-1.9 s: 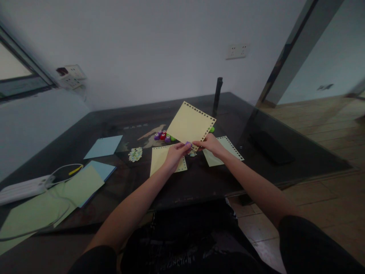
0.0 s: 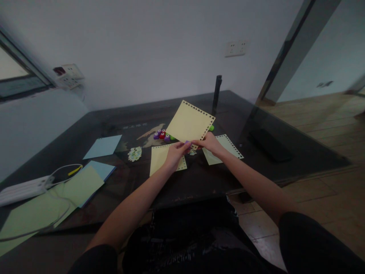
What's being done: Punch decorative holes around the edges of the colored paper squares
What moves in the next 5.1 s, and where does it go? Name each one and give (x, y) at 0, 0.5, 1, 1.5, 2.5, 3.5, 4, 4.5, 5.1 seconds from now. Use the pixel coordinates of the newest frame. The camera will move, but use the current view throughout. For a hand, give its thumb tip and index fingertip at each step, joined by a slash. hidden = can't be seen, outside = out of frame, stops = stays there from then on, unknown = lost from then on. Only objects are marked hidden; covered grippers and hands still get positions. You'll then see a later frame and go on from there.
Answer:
yellow paper square with punched edges: (190, 124) (190, 124) (190, 124) (190, 123) (190, 122) (196, 119) (194, 119) (193, 122) (208, 107)
left hand: (191, 143)/(192, 144) (191, 143)/(191, 145) (192, 143)/(191, 145) (192, 143)/(191, 144) (192, 142)/(192, 143) (195, 151)/(193, 140) (189, 156)/(194, 141) (188, 156)/(194, 142) (195, 149)/(195, 146)
right hand: (191, 142)/(192, 140) (191, 142)/(192, 140) (191, 143)/(192, 141) (191, 142)/(192, 140) (193, 141)/(193, 139) (195, 137)/(196, 137) (195, 136)/(195, 136) (194, 137)/(194, 138) (206, 124)/(207, 125)

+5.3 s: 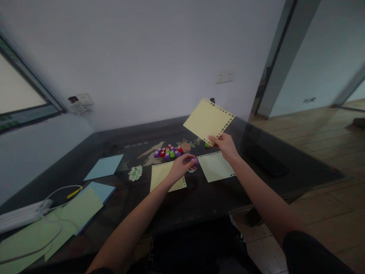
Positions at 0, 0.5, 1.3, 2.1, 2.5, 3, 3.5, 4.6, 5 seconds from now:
yellow paper square with punched edges: (208, 122) (230, 127) (223, 136) (215, 149) (218, 159) (219, 164) stops
purple craft punch: (193, 161) (198, 147) hidden hidden (201, 146) stops
left hand: (197, 161)/(197, 159) (201, 143)/(200, 145) (191, 138)/(194, 141) (198, 155)/(196, 149) (202, 166)/(203, 164) (205, 170)/(207, 168) (203, 171)/(206, 169) (204, 172)/(206, 170) (189, 162)/(191, 161)
right hand: (208, 137)/(209, 136) (229, 143)/(229, 143) (225, 149)/(224, 149) (225, 150)/(225, 148) (228, 155)/(228, 156) (230, 160)/(230, 159) (229, 162)/(229, 161) (229, 162)/(227, 160) (225, 156)/(226, 154)

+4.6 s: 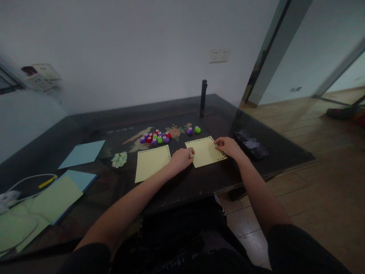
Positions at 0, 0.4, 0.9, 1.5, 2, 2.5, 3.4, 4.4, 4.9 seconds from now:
yellow paper square with punched edges: (153, 162) (153, 162) (153, 162) (154, 162) (151, 161) (150, 150) (152, 146) (134, 134) (138, 135)
left hand: (191, 157)/(194, 155) (177, 148)/(179, 146) (147, 153)/(148, 149) (149, 156)/(148, 150) (146, 152)/(144, 148) (139, 143)/(140, 139) (150, 152)/(151, 150) (142, 144)/(141, 143) (145, 146)/(145, 144)
right hand: (216, 147)/(215, 145) (214, 141)/(214, 140) (167, 149)/(167, 146) (166, 152)/(165, 146) (165, 151)/(167, 147) (164, 145)/(166, 145) (166, 138)/(168, 138) (165, 133)/(168, 135) (165, 135)/(169, 134)

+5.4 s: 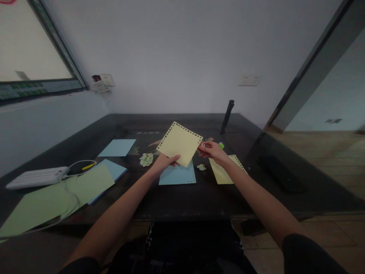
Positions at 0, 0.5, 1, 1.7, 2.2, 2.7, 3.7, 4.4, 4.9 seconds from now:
yellow paper square with punched edges: (180, 144) (184, 146) (185, 147) (189, 149) stops
red craft punch: (202, 147) (206, 154) stops
left hand: (181, 157)/(180, 155) (184, 160)/(183, 160) (185, 161)/(183, 162) (185, 162)/(179, 169) stops
right hand: (198, 147)/(200, 146) (207, 152)/(206, 150) (207, 153)/(206, 152) (204, 156)/(205, 155) stops

